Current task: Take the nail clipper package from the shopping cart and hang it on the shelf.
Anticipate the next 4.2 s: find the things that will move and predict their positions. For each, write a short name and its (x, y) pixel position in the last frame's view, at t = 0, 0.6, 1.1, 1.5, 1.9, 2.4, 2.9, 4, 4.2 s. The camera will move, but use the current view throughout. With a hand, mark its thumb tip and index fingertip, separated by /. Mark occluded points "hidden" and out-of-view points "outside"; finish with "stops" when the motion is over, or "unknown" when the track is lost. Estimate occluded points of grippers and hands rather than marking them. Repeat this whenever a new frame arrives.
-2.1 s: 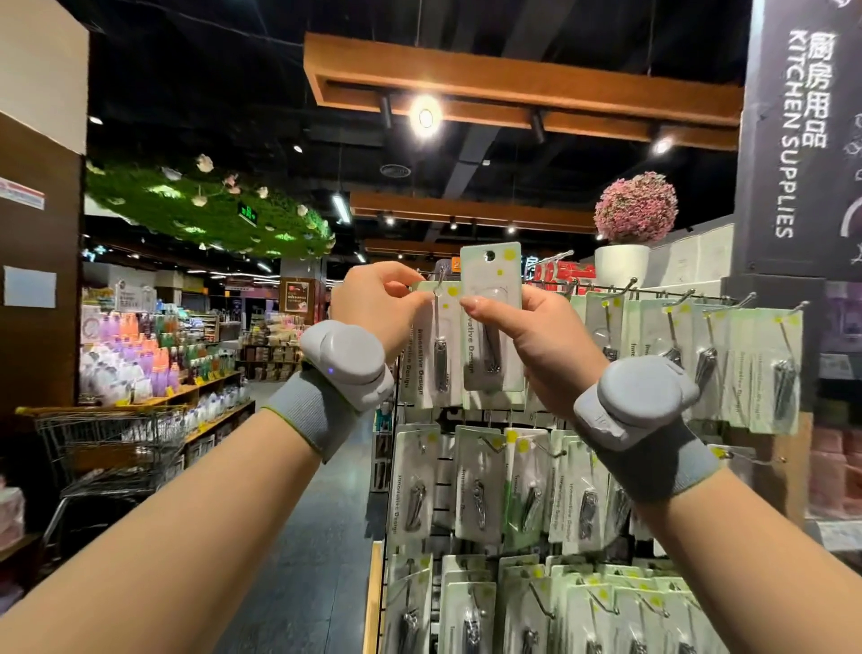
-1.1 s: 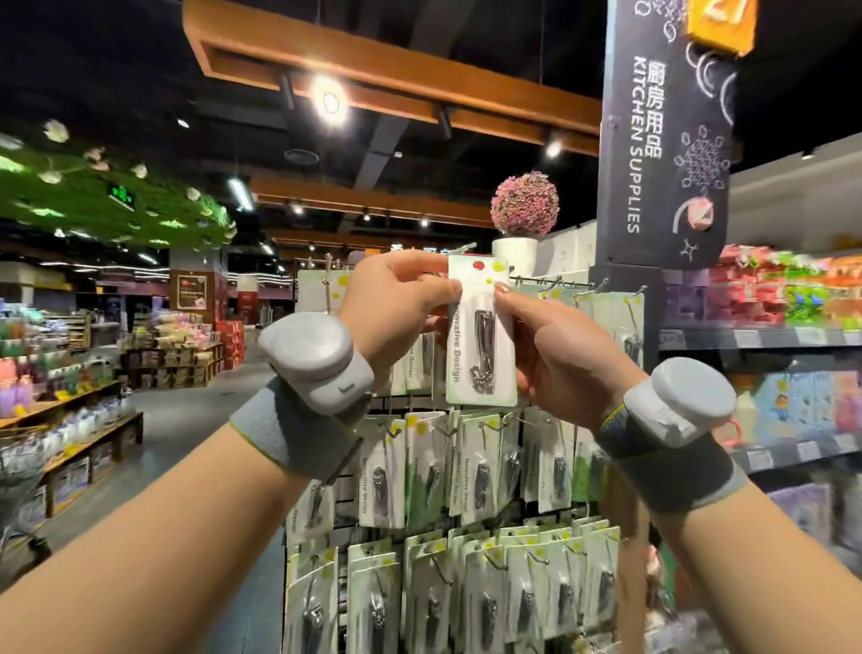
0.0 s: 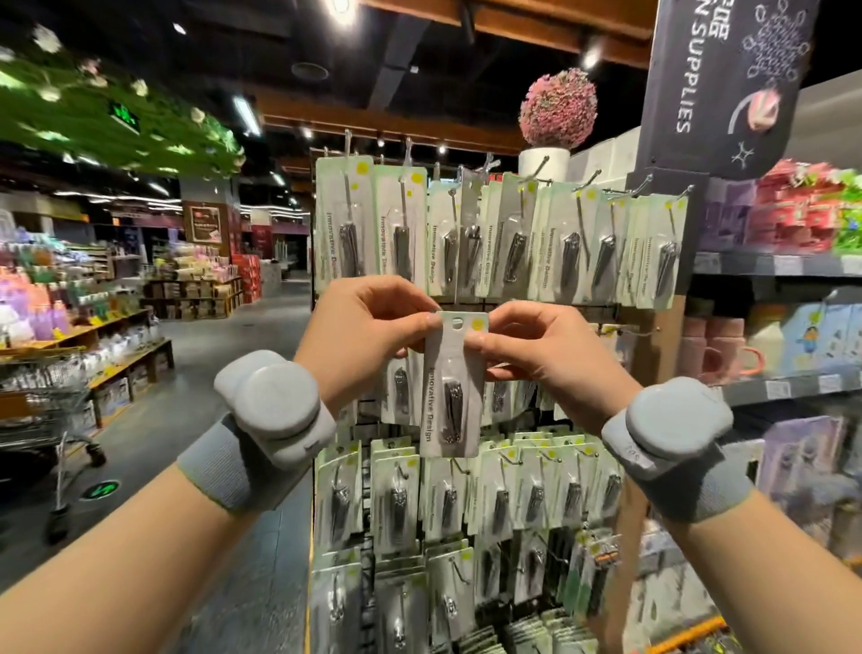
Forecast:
nail clipper package: (454, 384) (481, 433) (538, 377) (522, 367) (573, 358) (514, 365) (514, 374) hidden hidden
left hand: (440, 316)/(440, 312) (464, 404)/(472, 390) (522, 334)/(533, 323) (519, 316)/(532, 310) (576, 317)/(575, 304) (517, 319)/(525, 313) (510, 322)/(512, 318) outside outside
right hand: (463, 339)/(477, 337) (494, 410)/(506, 400) (548, 337)/(557, 326) (535, 323)/(541, 320) (583, 321)/(574, 304) (533, 327)/(528, 322) (524, 322)/(520, 312) outside outside

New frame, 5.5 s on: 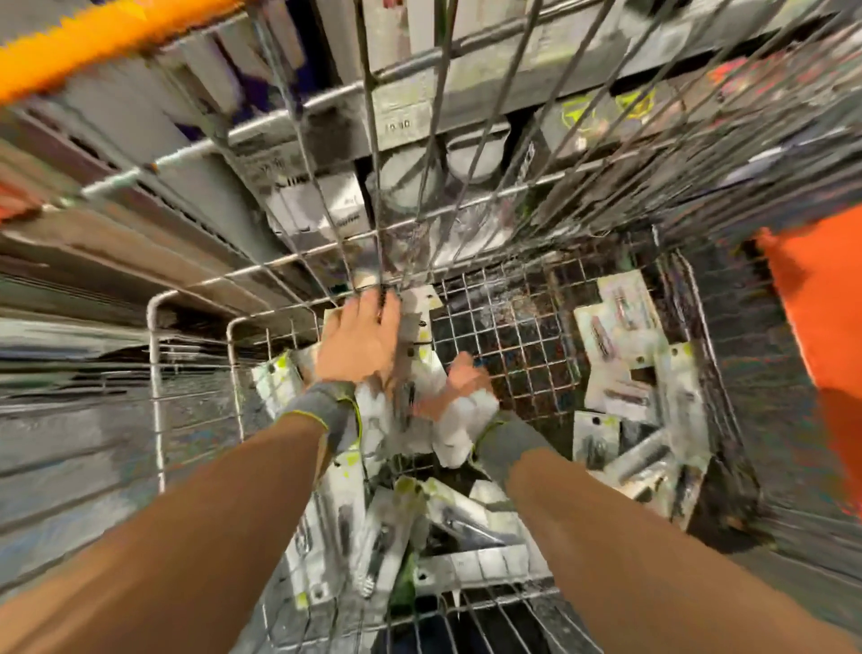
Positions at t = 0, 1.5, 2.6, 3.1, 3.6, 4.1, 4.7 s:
nail clipper package: hidden (360, 367) (374, 369) (374, 368) (435, 361) (491, 391) hidden
bunch of nail clipper packages: (451, 411) (506, 366) (509, 368) (503, 367) (508, 350) (637, 370) hidden
left hand: (381, 322)/(379, 289) (499, 342)/(501, 330) (389, 353)/(396, 323) (388, 356)/(389, 338) (451, 299)/(448, 306) (488, 282)/(495, 303) unknown
right hand: (417, 395)/(454, 365) (499, 313)/(468, 323) (487, 347)/(479, 339) (482, 346)/(474, 333) (478, 328)/(474, 323) (589, 309)/(568, 327) unknown

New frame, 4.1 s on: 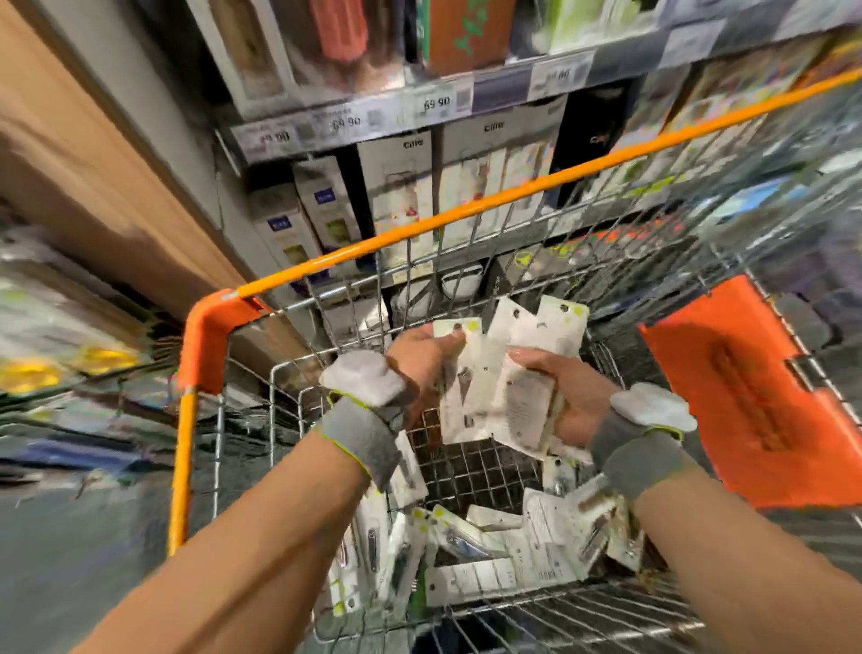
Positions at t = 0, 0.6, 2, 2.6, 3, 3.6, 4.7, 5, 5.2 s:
nail clipper package: (461, 380) (457, 346) hidden hidden hidden hidden hidden hidden hidden
bunch of nail clipper packages: (525, 375) (759, 337) hidden hidden hidden hidden hidden hidden hidden
left hand: (461, 342)/(464, 352) (502, 181)/(512, 213) unknown
right hand: (506, 352)/(491, 354) (670, 252)/(688, 268) unknown

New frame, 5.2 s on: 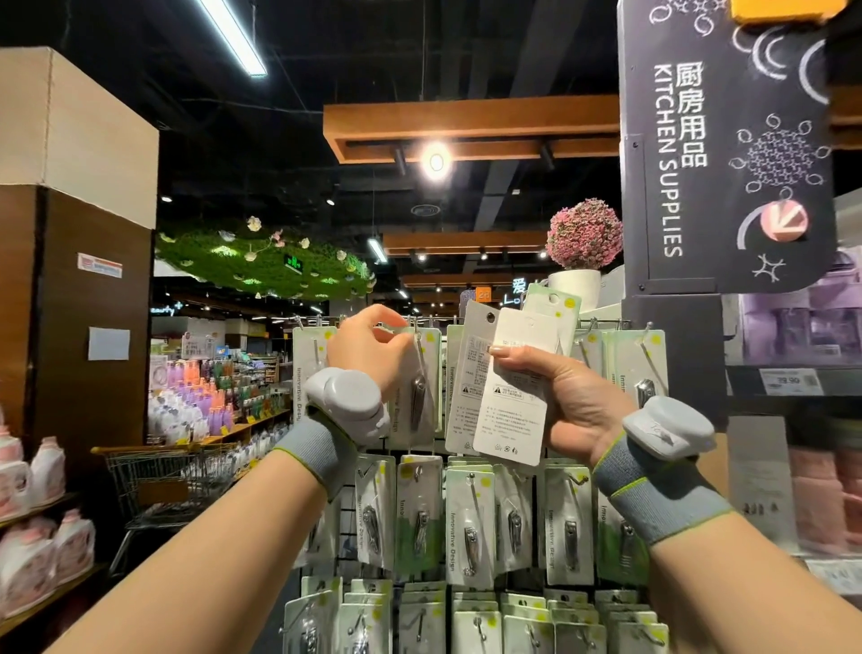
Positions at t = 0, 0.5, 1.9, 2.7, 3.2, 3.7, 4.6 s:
nail clipper package: (415, 388) hidden (428, 371) (428, 371) (428, 371) (428, 371) hidden
bunch of nail clipper packages: (513, 379) (509, 392) (561, 443) (607, 381) (774, 344) (733, 344) (468, 338)
nail clipper package: hidden (457, 393) (475, 533) (492, 353) (548, 369) (616, 382) (404, 373)
left hand: (409, 327)/(409, 324) (481, 344)/(469, 351) (479, 458)/(481, 440) (456, 298)/(443, 290) (531, 309)/(527, 294) (592, 322)/(589, 306) (413, 320)/(413, 310)
right hand: (490, 365)/(485, 357) (480, 374)/(474, 362) (520, 431)/(518, 428) (567, 359)/(570, 361) (716, 320)/(724, 313) (691, 326)/(664, 319) (434, 324)/(429, 320)

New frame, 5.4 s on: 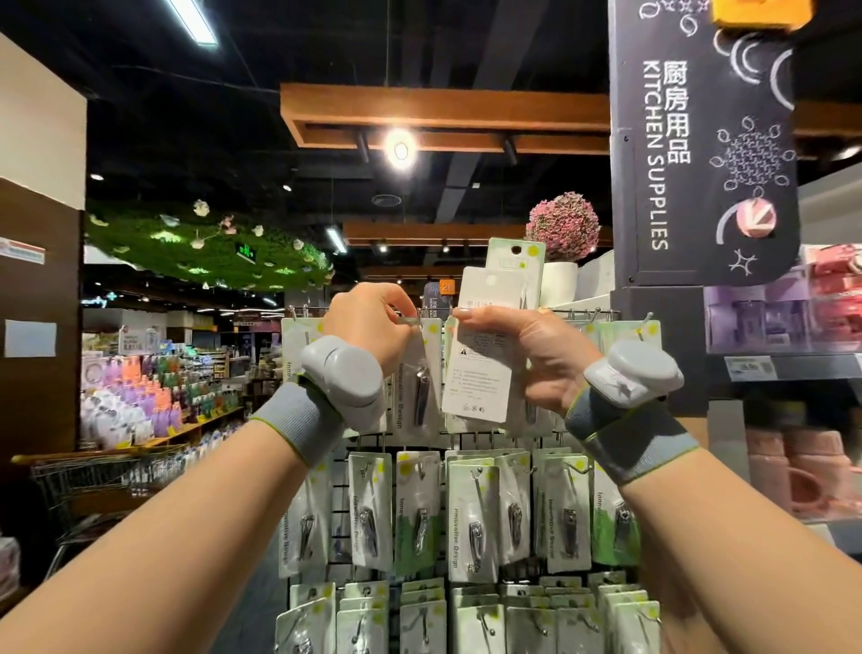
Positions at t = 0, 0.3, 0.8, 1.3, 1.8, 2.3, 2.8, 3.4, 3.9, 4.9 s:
bunch of nail clipper packages: (490, 337) (499, 336) (581, 343) (675, 330) (661, 372) (622, 397) (526, 361) (487, 358) (591, 397) (537, 360)
nail clipper package: (418, 378) (431, 359) stops
nail clipper package: hidden hidden (560, 350) (590, 315) (577, 380) (523, 418) (446, 393) (420, 392) (435, 430) (411, 349)
left hand: (414, 322)/(421, 315) (448, 283)/(456, 271) (578, 324)/(563, 326) (566, 303)/(575, 289) (554, 366)/(570, 349) (510, 407)/(507, 381) (434, 389)/(433, 312) (422, 350)/(415, 314) (442, 370)/(439, 353) (389, 304)/(384, 287)
right hand: (460, 323)/(453, 318) (461, 311)/(461, 312) (567, 277)/(545, 312) (660, 261)/(632, 302) (641, 304)/(619, 330) (577, 366)/(566, 358) (470, 340)/(470, 340) (431, 348)/(431, 350) (598, 310)/(533, 369) (517, 273)/(480, 323)

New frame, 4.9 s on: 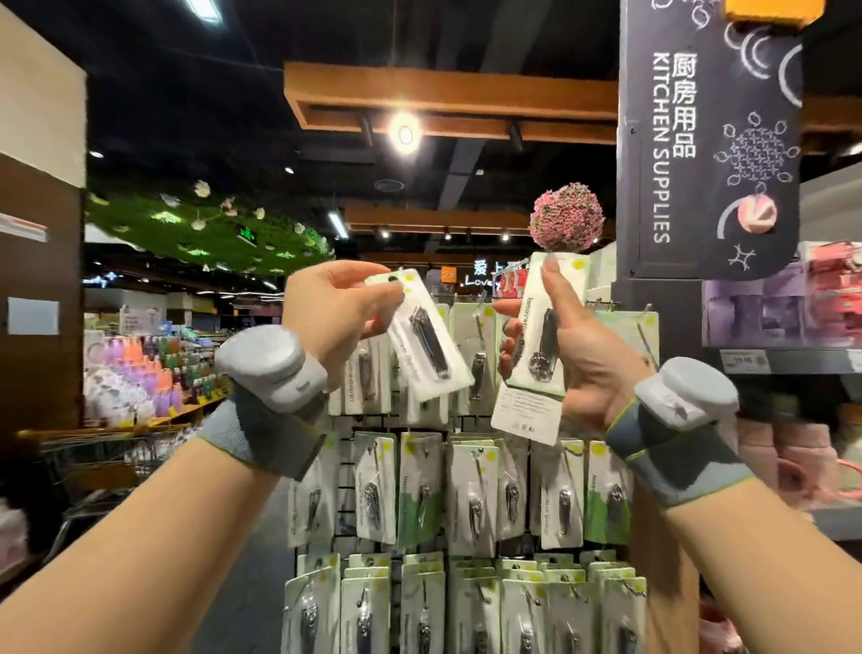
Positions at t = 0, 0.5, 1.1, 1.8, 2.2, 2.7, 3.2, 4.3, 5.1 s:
bunch of nail clipper packages: (541, 348) (568, 338) (517, 343) (499, 347) (524, 365) (567, 447) (583, 463) (684, 372) (484, 490)
nail clipper package: (422, 334) (466, 286) (417, 360) (425, 363) (438, 394) stops
nail clipper package: hidden hidden hidden hidden (528, 338) (554, 378) (515, 348) (522, 380) (392, 495)
left hand: (401, 291)/(396, 275) (420, 257)/(406, 254) (426, 307)/(427, 297) (422, 302)/(421, 302) (458, 269)/(461, 263) (535, 329)/(527, 320) (487, 309)/(481, 298) (520, 322)/(516, 309) (391, 432)/(389, 418)
right hand: (525, 265)/(488, 311) (528, 301)/(513, 302) (469, 318)/(459, 310) (450, 323)/(444, 319) (550, 277)/(467, 323) (555, 313)/(503, 383) (570, 336)/(518, 399) (636, 324)/(624, 324) (426, 455)/(427, 441)

